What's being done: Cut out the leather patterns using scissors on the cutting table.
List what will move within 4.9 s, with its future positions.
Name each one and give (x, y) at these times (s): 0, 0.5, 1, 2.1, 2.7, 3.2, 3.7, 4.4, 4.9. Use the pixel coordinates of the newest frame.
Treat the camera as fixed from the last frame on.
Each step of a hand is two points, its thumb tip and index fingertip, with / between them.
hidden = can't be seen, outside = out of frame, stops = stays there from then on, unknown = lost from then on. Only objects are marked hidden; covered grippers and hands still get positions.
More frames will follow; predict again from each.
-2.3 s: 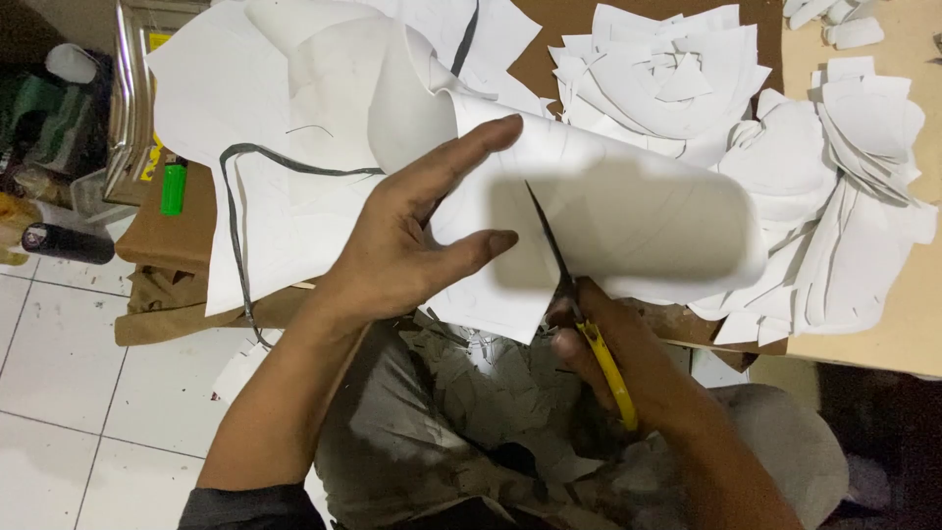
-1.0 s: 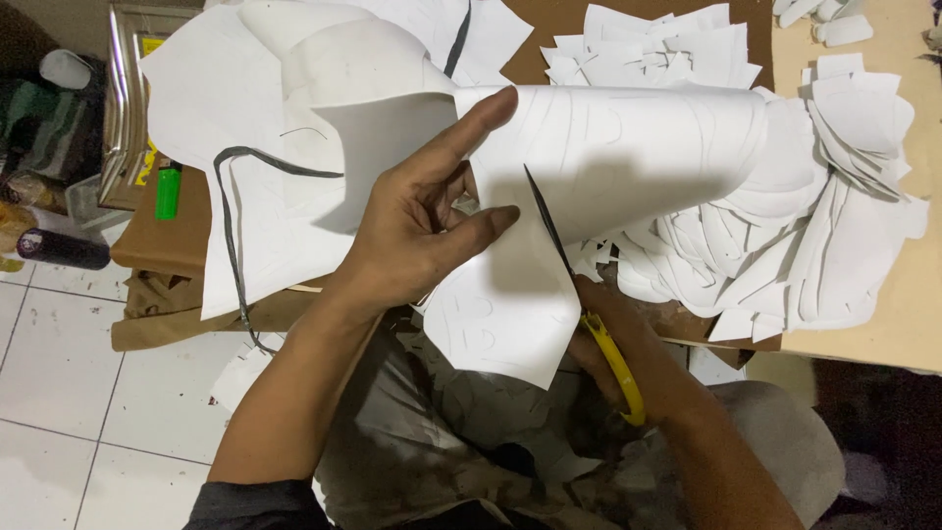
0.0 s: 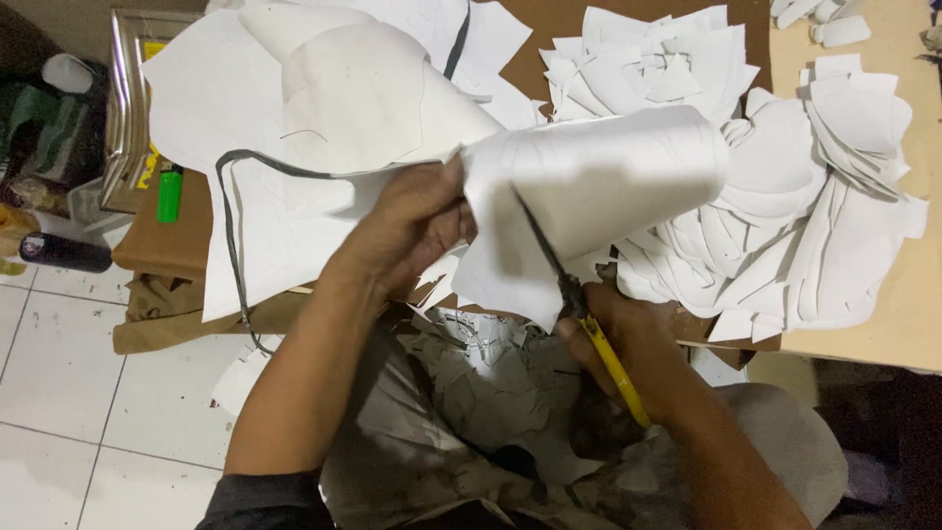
yellow-handled scissors: (571, 291) (578, 305) (581, 301) (560, 294) (576, 287) (563, 284) (588, 280) (605, 262) (633, 257)
white leather sheet with traced patterns: (552, 199) (499, 151) (502, 148) (495, 155) (503, 168) (506, 161) (537, 185) (523, 186) (529, 195)
left hand: (452, 168)/(480, 190) (487, 213)/(489, 262) (517, 204)/(507, 256) (500, 219)/(518, 203) (506, 232)/(514, 210) (502, 233)/(510, 207) (540, 256)/(537, 232) (499, 294)/(525, 269) (540, 293)/(550, 251)
right hand: (562, 326)/(580, 337) (559, 335)/(568, 292) (559, 309)/(541, 317) (544, 305)/(518, 303) (567, 302)/(546, 318) (550, 306)/(543, 332) (567, 318)/(561, 355) (573, 298)/(564, 273) (616, 270)/(604, 301)

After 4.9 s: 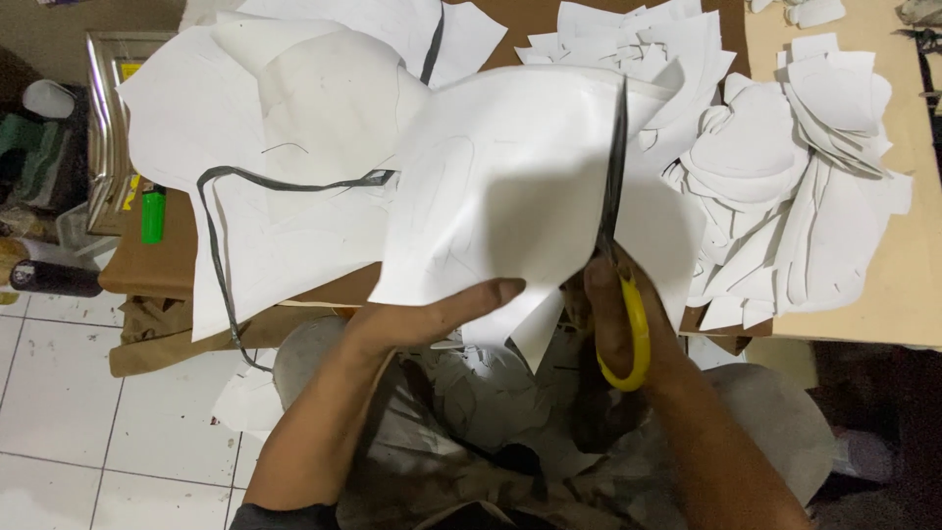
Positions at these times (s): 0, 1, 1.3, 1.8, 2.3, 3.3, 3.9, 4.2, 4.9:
yellow-handled scissors: (605, 247) (553, 232) (547, 257) (546, 261) (544, 264) (561, 241) (561, 263) (552, 264) (548, 274)
white leather sheet with traced patterns: (500, 191) (397, 99) (378, 94) (415, 121) (418, 123) (544, 97) (533, 92) (478, 117) (487, 129)
left hand: (515, 289)/(527, 246) (392, 169)/(372, 97) (365, 156)/(346, 91) (392, 185)/(382, 84) (390, 187)/(383, 86) (462, 224)/(456, 172) (456, 163)/(383, 70) (445, 173)/(398, 81) (422, 172)/(395, 94)
right hand: (587, 261)/(581, 294) (549, 245)/(530, 244) (535, 289)/(518, 262) (538, 297)/(521, 283) (538, 290)/(554, 313) (551, 262)/(540, 299) (551, 298)/(534, 300) (545, 305)/(527, 300) (539, 304)/(557, 328)

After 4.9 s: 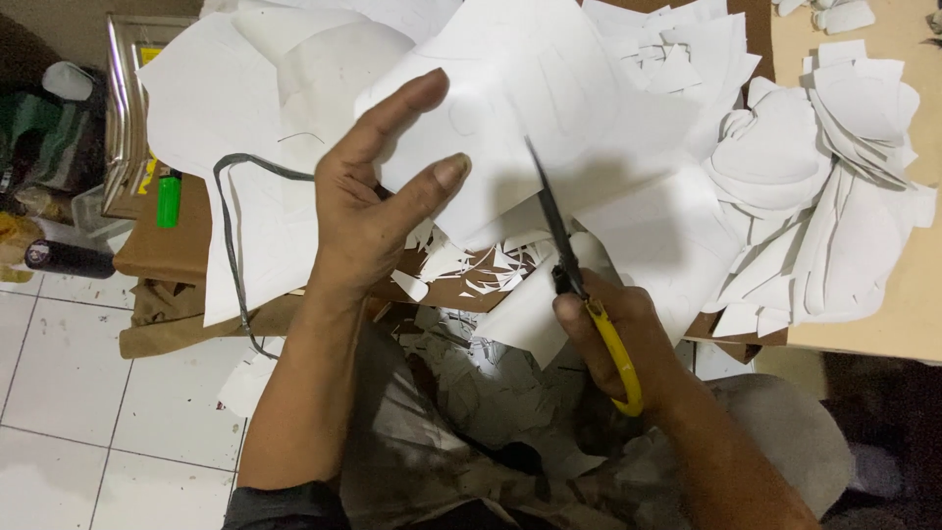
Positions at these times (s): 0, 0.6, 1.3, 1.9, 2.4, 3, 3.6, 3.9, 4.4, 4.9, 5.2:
yellow-handled scissors: (571, 274) (577, 269) (580, 267) (569, 240) (551, 294) (561, 295) (557, 295) (575, 296) (582, 300) (595, 311) (594, 314)
white leather sheet with traced patterns: (523, 125) (544, 157) (505, 187) (472, 167) (451, 184) (479, 201) (473, 254) (487, 265) (507, 262) (521, 265) (533, 263)
left hand: (455, 165)/(433, 87) (494, 208)/(470, 132) (505, 229)/(492, 155) (486, 191)/(484, 139) (462, 207)/(453, 112) (492, 219)/(487, 125) (484, 227)/(494, 135) (509, 240)/(525, 144) (509, 226)/(509, 147) (509, 218)/(499, 128) (513, 218)/(490, 132)
right hand: (562, 303)/(577, 328) (568, 307)/(552, 286) (560, 291)/(549, 263) (551, 259)/(565, 294) (543, 326)/(538, 329) (552, 321)/(562, 332) (548, 336)/(550, 335) (568, 326)/(549, 283) (559, 322)/(534, 323) (563, 317)/(554, 326) (568, 302)/(559, 316)

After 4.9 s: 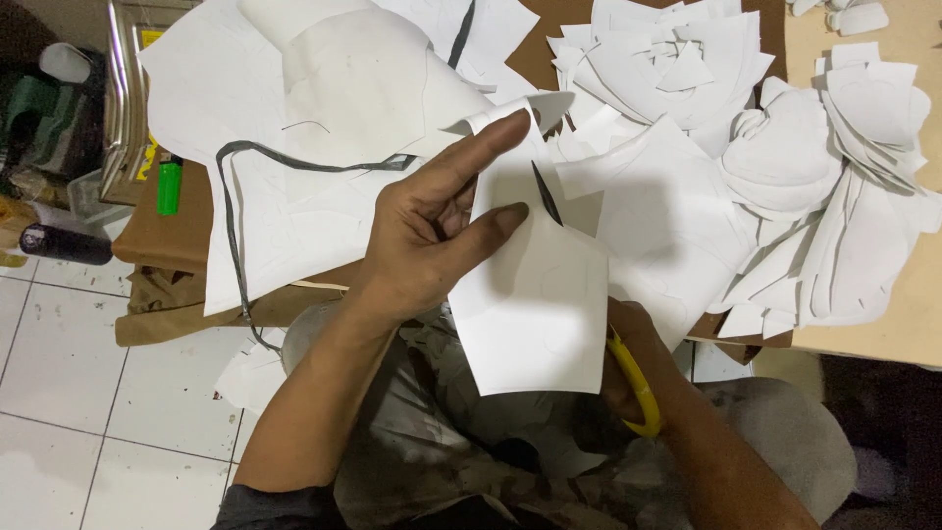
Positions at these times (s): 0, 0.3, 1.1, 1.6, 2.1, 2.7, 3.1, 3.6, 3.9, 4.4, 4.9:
yellow-handled scissors: (601, 312) (599, 315) (578, 278) (589, 270) (588, 291) (586, 309) (578, 304) (583, 313) (581, 305) (580, 303) (578, 296)
white leather sheet with traced patterns: (530, 265) (542, 264) (553, 272) (554, 278) (529, 281) (493, 263) (518, 213) (514, 206) (506, 190) (493, 182) (494, 182)
left hand: (518, 217)/(512, 126) (523, 218)/(502, 129) (545, 219)/(519, 138) (556, 232)/(537, 137) (536, 248)/(533, 153) (501, 253)/(516, 171) (512, 251)/(483, 256) (513, 241)/(529, 162) (523, 238)/(519, 158) (536, 241)/(499, 162) (536, 233)/(499, 164)
right hand: (568, 318)/(558, 326) (573, 302)/(563, 316) (597, 283)/(590, 297) (591, 292)/(586, 312) (582, 342)/(574, 325) (577, 343)/(598, 353) (589, 356)/(570, 313) (585, 345)/(598, 379) (588, 343)/(592, 370) (574, 338)/(582, 360) (568, 331)/(565, 339)

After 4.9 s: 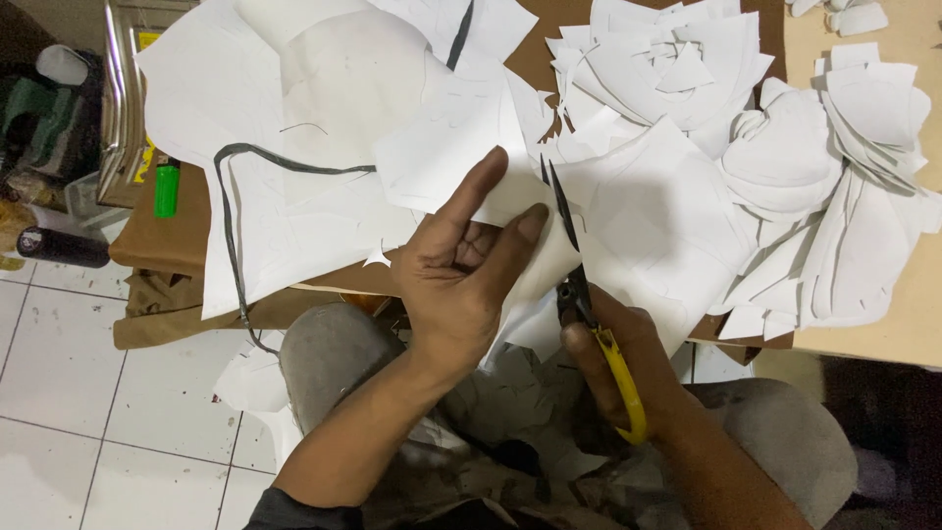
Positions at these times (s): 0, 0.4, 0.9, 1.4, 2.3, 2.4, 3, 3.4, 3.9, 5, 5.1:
yellow-handled scissors: (577, 291) (583, 295) (584, 298) (575, 293) (582, 297) (584, 292) (583, 295) (583, 295) (604, 272) (584, 274) (584, 273)
white leather sheet with traced patterns: (493, 177) (494, 178) (485, 165) (491, 124) (476, 120) (485, 127) (477, 143) (476, 158) (511, 174) (492, 175) (492, 174)
left hand: (536, 227)/(498, 159) (535, 225)/(500, 152) (514, 225)/(489, 149) (525, 240)/(499, 150) (506, 228)/(499, 153) (518, 233)/(511, 159) (531, 240)/(505, 166) (537, 242)/(506, 169) (557, 260)/(546, 197) (507, 239)/(487, 159) (508, 237)/(486, 158)
right hand: (567, 326)/(565, 334) (573, 328)/(565, 332) (575, 330)/(587, 339) (565, 329)/(565, 329) (578, 337)/(557, 330) (581, 336)/(562, 336) (575, 323)/(579, 349) (563, 317)/(558, 328) (564, 300)/(561, 294) (573, 310)/(559, 300) (572, 306)/(567, 314)

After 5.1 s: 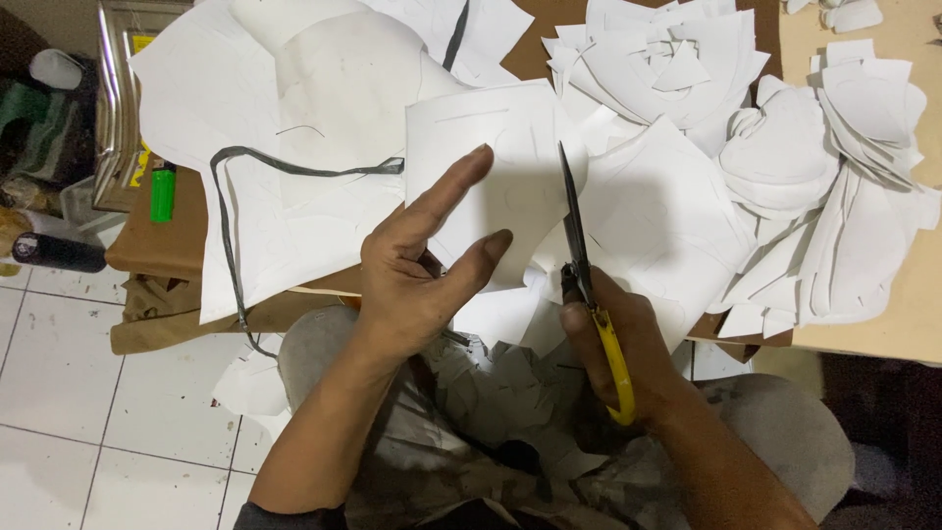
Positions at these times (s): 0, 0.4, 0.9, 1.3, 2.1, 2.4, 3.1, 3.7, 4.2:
yellow-handled scissors: (580, 274) (578, 265) (608, 256) (695, 238) (866, 271) (922, 282) (894, 125) (755, 173) (662, 169)
white leather sheet with traced patterns: (486, 177) (497, 192) (508, 204) (405, 131) (217, 98) hidden hidden hidden hidden
narrow white leather piece: hidden hidden hidden hidden hidden hidden hidden (504, 116) (446, 112)
left hand: (502, 240)/(480, 160) (507, 259)/(491, 174) (510, 265)/(495, 178) (428, 212)/(281, 92) (220, 113)/(120, 34) (313, 253)/(272, 236) (445, 276)/(426, 252) (491, 135)/(478, 158) (409, 103)/(414, 110)
right hand: (568, 307)/(563, 315) (563, 305)/(554, 300) (590, 278)/(588, 301) (669, 273)/(677, 277) unknown

